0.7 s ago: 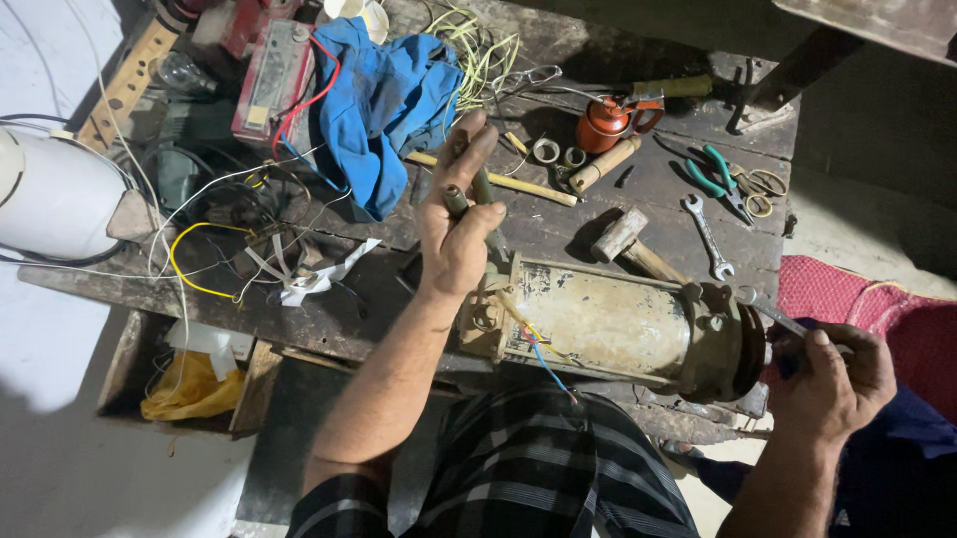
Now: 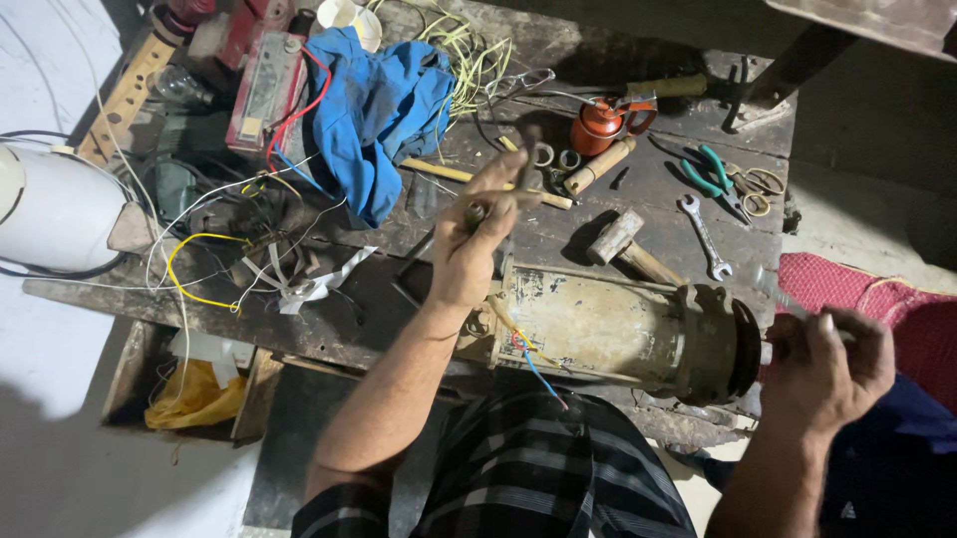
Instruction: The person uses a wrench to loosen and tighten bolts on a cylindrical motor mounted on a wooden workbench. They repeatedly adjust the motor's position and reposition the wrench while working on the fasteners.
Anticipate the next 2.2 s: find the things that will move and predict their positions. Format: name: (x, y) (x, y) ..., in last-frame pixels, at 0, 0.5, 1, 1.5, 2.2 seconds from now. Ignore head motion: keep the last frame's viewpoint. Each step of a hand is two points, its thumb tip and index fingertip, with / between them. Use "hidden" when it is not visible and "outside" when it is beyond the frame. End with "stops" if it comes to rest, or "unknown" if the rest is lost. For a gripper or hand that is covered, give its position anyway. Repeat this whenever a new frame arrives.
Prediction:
silver open-end wrench: (799, 311) (552, 136) (492, 140) (578, 141) (743, 303)
bunch of dark metal rod tools: (486, 206) (499, 195) (493, 191) (506, 185) (534, 194)
left hand: (507, 211)/(530, 205) (528, 211)/(546, 195) (520, 185)/(514, 168) (542, 193)/(512, 159) (555, 216)/(549, 146)
right hand: (823, 317)/(819, 322) (570, 141)/(558, 143) (505, 143)/(503, 143) (599, 139)/(584, 122) (759, 308)/(783, 300)

